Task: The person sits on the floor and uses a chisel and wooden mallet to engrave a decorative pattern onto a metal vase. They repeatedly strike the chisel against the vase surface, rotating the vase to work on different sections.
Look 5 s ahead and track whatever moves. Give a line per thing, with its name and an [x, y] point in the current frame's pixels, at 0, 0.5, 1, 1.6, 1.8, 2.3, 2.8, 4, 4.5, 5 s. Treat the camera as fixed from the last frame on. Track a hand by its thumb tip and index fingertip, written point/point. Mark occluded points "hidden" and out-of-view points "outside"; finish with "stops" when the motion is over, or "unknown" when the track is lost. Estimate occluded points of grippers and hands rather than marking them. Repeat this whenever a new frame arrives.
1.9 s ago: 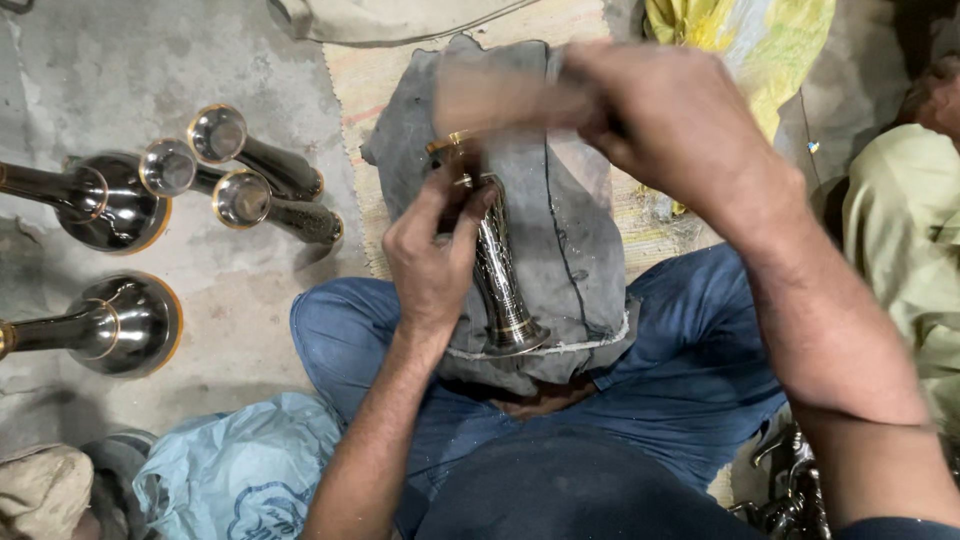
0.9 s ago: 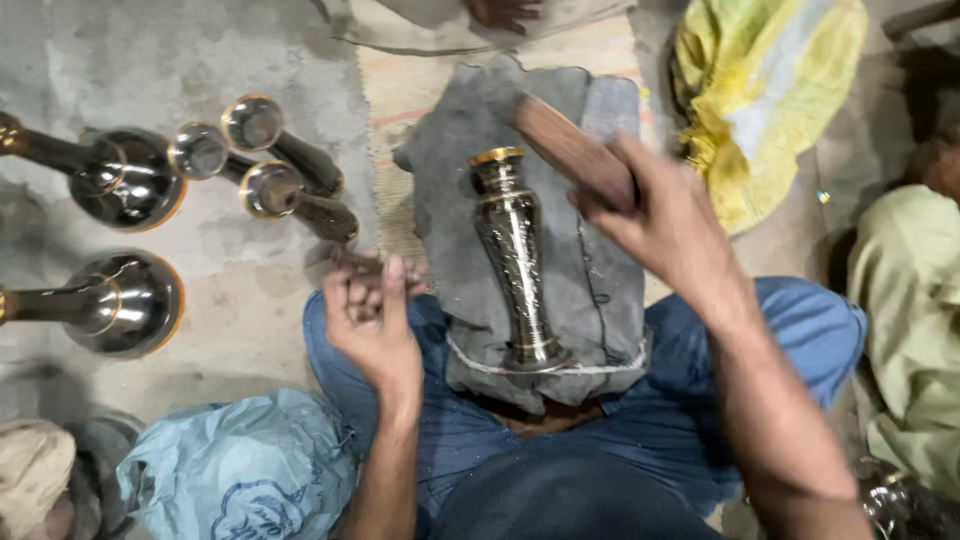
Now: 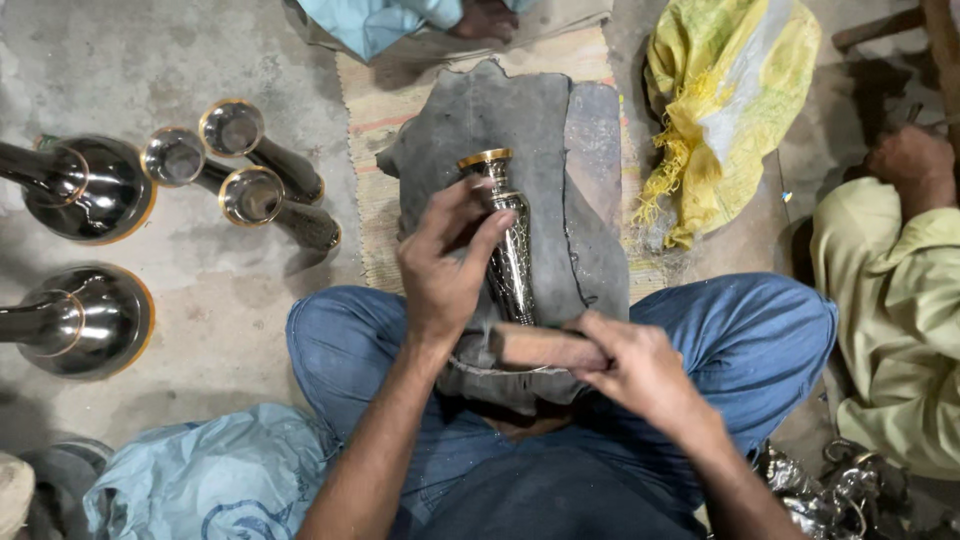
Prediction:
wooden block mallet: [578, 351] [598, 151] [605, 127] [619, 161] [642, 188] [681, 227] [687, 215] [628, 192] [562, 408] [573, 394]
thin metal chisel: [477, 207] [479, 193] [460, 233] [498, 210] [529, 209] [553, 231] [546, 217] [503, 207] [416, 295] [450, 287]
left hand: [503, 216]/[481, 179] [503, 216]/[480, 178] [496, 223]/[468, 198] [522, 230]/[516, 189] [533, 232]/[541, 189] [535, 251]/[561, 215] [535, 242]/[557, 200] [522, 226]/[517, 180] [428, 297]/[414, 275] [465, 291]/[449, 264]
right hand: [579, 373]/[576, 329] [605, 177]/[607, 116] [586, 123]/[584, 98] [624, 179]/[632, 139] [639, 202]/[655, 177] [643, 226]/[674, 213] [648, 210]/[672, 209] [641, 218]/[658, 188] [553, 382]/[531, 372] [570, 391]/[553, 352]

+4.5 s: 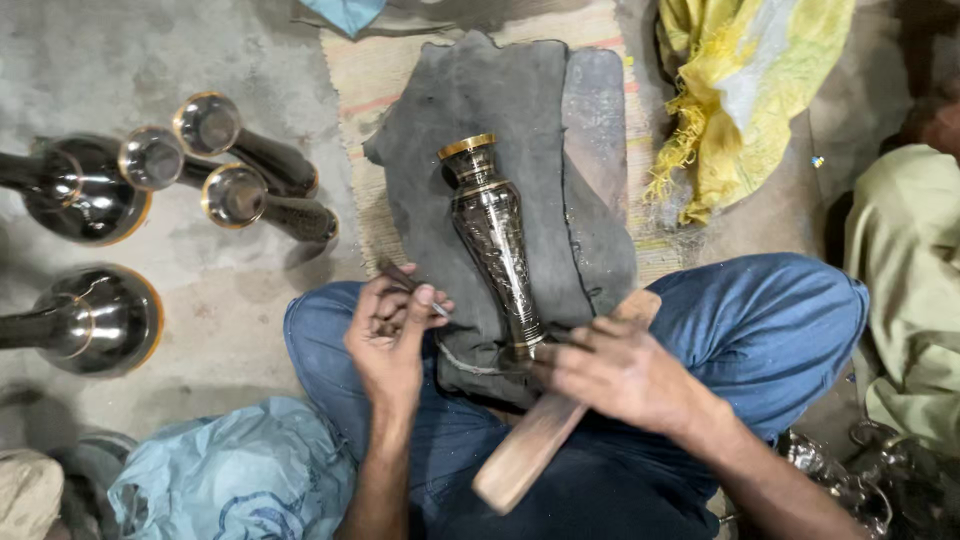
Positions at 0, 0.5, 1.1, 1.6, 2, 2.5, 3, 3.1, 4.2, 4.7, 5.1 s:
wooden block mallet: [567, 401] [579, 387] [623, 252] [615, 188] [622, 219] [655, 227] [635, 255] [651, 239] [594, 194] [570, 206] [613, 213]
thin metal chisel: [414, 288] [448, 280] [498, 279] [495, 274] [529, 255] [565, 266] [564, 287] [546, 265] [474, 286] [481, 279] [510, 272]
left hand: [426, 290]/[412, 267] [462, 284]/[446, 255] [519, 295]/[503, 257] [510, 289]/[487, 255] [537, 281]/[524, 244] [566, 292]/[570, 251] [562, 310]/[579, 275] [545, 299]/[546, 259] [512, 285]/[495, 265] [506, 293]/[475, 275] [521, 291]/[512, 256]
right hand: [558, 374]/[534, 365] [576, 383]/[557, 345] [626, 288]/[636, 235] [607, 214]/[620, 167] [611, 240]/[620, 206] [621, 239]/[643, 221] [618, 253]/[636, 239] [621, 246]/[647, 232] [600, 209]/[594, 167] [574, 231]/[576, 181] [632, 232]/[645, 201]

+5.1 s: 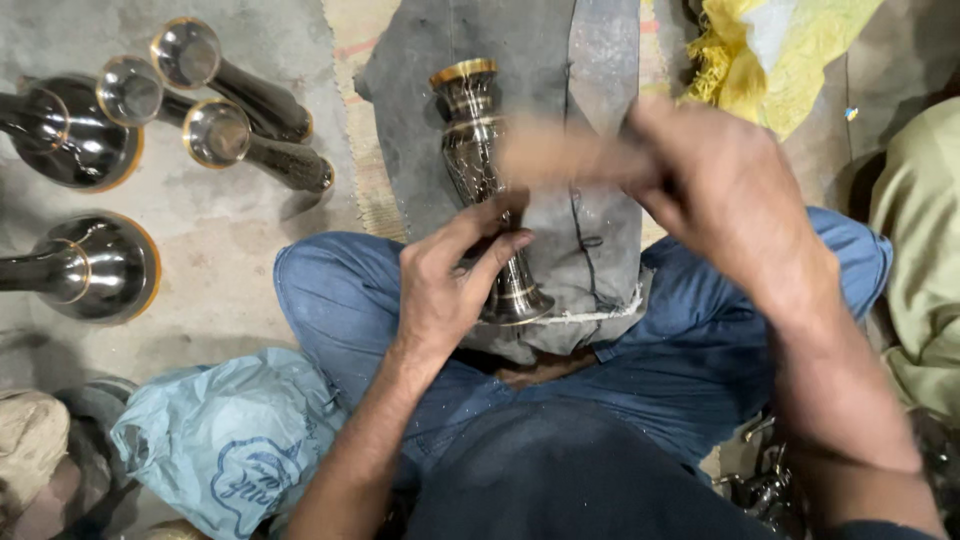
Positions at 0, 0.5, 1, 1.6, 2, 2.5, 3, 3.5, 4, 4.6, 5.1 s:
wooden block mallet: [618, 160] [676, 207] [649, 168] [609, 153] [654, 176] [680, 206] [620, 113] [613, 109] [608, 102] [582, 119] [605, 127]
thin metal chisel: [506, 222] [556, 234] [497, 224] [482, 225] [512, 207] [522, 238] [494, 201] [496, 204] [491, 209] [482, 218] [480, 214]
left hand: [517, 243]/[508, 205] [548, 262]/[558, 224] [500, 245]/[502, 210] [508, 244]/[492, 210] [518, 239]/[518, 193] [528, 252]/[539, 216] [515, 232]/[507, 197] [518, 229]/[505, 195] [508, 228]/[499, 196] [499, 233]/[482, 206] [500, 232]/[484, 200]
right hand: [638, 182]/[653, 146] [672, 222]/[685, 196] [639, 161]/[653, 139] [621, 167]/[601, 101] [659, 198]/[659, 151] [671, 211]/[676, 187] [634, 123]/[656, 98] [616, 140]/[619, 79] [596, 126]/[612, 83] [588, 141]/[584, 84] [604, 139]/[620, 99]

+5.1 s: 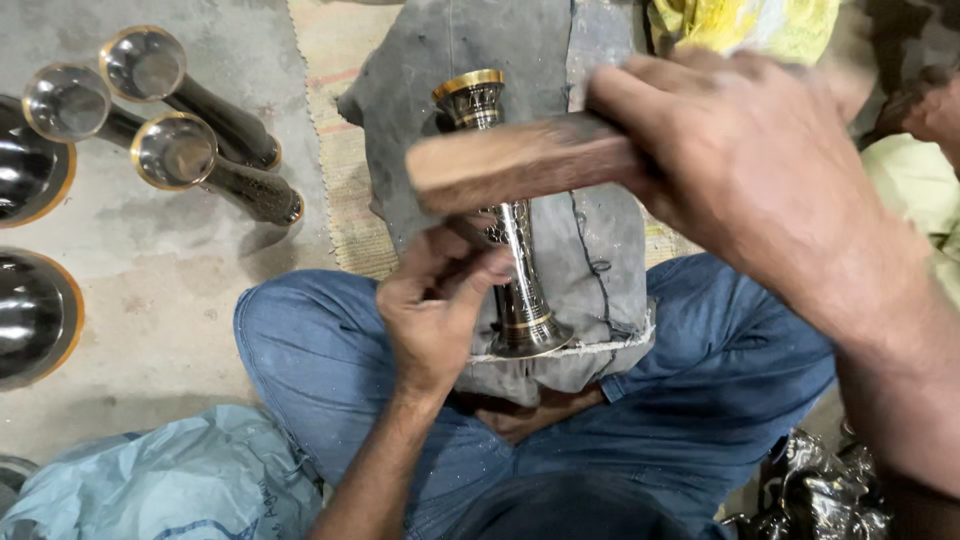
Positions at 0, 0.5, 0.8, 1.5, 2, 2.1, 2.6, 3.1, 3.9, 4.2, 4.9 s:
wooden block mallet: [615, 145] [673, 221] [690, 229] [712, 288] [746, 257] [715, 233] [679, 156] [562, 96] [471, 150] [598, 349] [655, 224]
thin metal chisel: [477, 240] [557, 238] [571, 245] [573, 292] [562, 272] [550, 268] [501, 249] [471, 247] [459, 270] [375, 300] [540, 240]
left hand: [500, 259]/[481, 226] [551, 273]/[553, 223] [561, 276]/[577, 229] [552, 309]/[587, 282] [542, 297]/[571, 259] [538, 289]/[557, 256] [521, 267]/[520, 237] [491, 255]/[475, 226] [482, 271]/[457, 265] [384, 290]/[360, 280] [537, 271]/[537, 217]
right hand: [612, 157]/[631, 116] [666, 244]/[688, 205] [680, 234]/[701, 213] [674, 241]/[707, 236] [691, 215]/[737, 196] [724, 236]/[734, 215] [667, 170]/[683, 133] [559, 114]/[559, 85] [499, 152]/[512, 117] [591, 346]/[581, 277] [639, 276]/[664, 214]

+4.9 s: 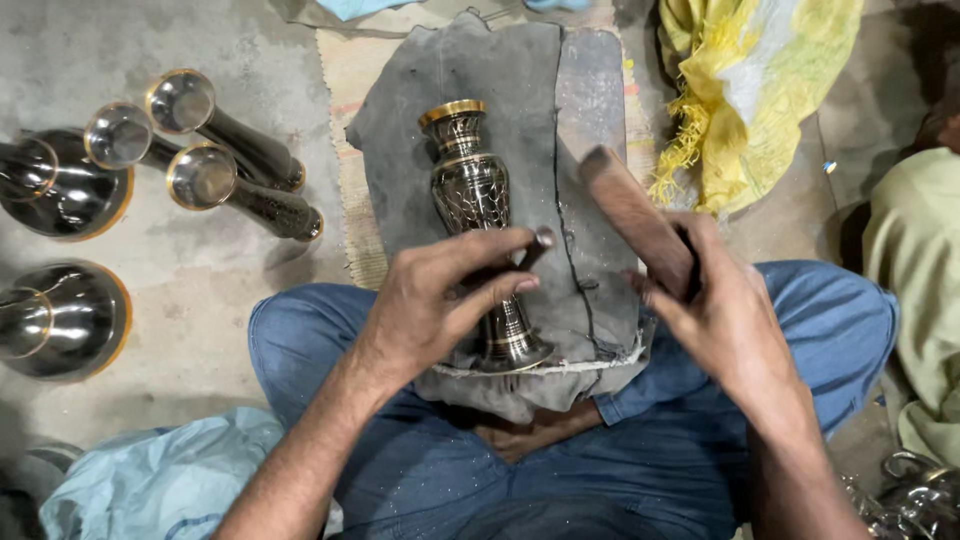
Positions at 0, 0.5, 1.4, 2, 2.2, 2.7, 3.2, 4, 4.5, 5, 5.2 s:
wooden block mallet: [655, 243] [662, 269] [641, 230] [569, 160] [561, 169] [474, 121] [481, 131] [656, 192] [684, 245] [700, 325] [683, 338]
thin metal chisel: [528, 258] [550, 289] [509, 270] [473, 261] [470, 276] [416, 291] [474, 255] [512, 251] [560, 266] [574, 332] [569, 347]
left hand: [525, 288]/[526, 236] [538, 311]/[569, 272] [507, 294]/[507, 242] [494, 290]/[468, 251] [492, 287]/[467, 267] [433, 291]/[411, 270] [494, 268]/[459, 232] [525, 271]/[515, 220] [543, 300]/[563, 260] [514, 315]/[578, 312] [511, 323]/[571, 315]
right hand: [640, 295]/[665, 233] [662, 273]/[673, 241] [656, 255]/[664, 218] [587, 194]/[598, 145] [572, 192]/[566, 138] [456, 181]/[474, 87] [495, 169]/[490, 92] [656, 199]/[669, 175] [673, 255]/[690, 235] [678, 258]/[705, 270] [665, 260]/[688, 273]

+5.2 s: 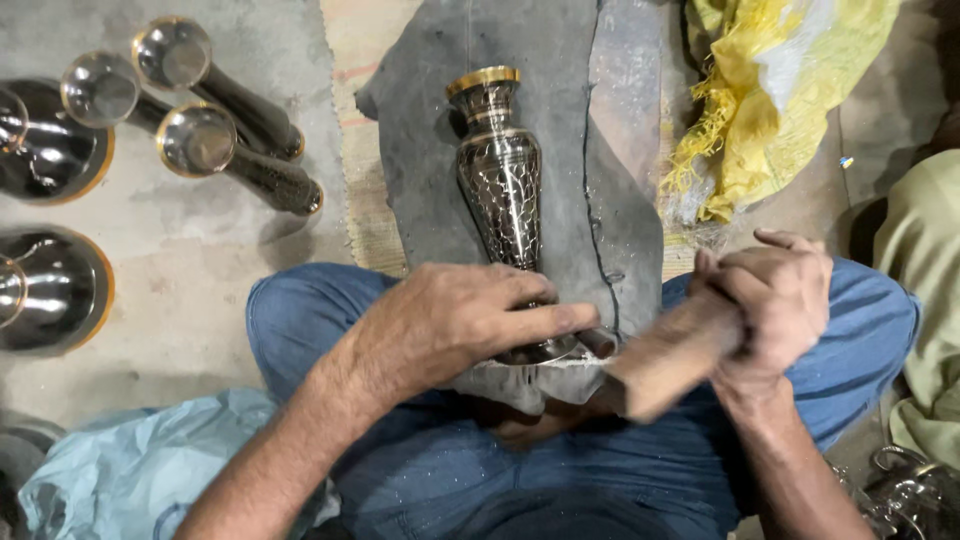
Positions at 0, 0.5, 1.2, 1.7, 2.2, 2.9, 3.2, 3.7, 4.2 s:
wooden block mallet: [702, 333] [668, 189] [588, 139] [632, 126] [645, 161] [712, 211] [684, 269] [697, 299] [753, 288]
thin metal chisel: [588, 339] [483, 251] [477, 269] [493, 253] [493, 256] [579, 241] [597, 265] [593, 283] [588, 267]
left hand: [527, 311]/[593, 307] [496, 268]/[476, 235] [507, 269]/[476, 261] [522, 271]/[491, 243] [534, 261]/[508, 231] [571, 277]/[578, 225] [573, 297]/[603, 249] [578, 304]/[607, 288] [565, 293]/[596, 252]
right hand: [686, 252]/[712, 266] [664, 193]/[663, 143] [593, 132]/[572, 81] [630, 162]/[663, 92] [670, 181]/[678, 130] [670, 233]/[700, 228] [666, 265]/[689, 255] [670, 244]/[700, 245] [691, 234]/[712, 245]

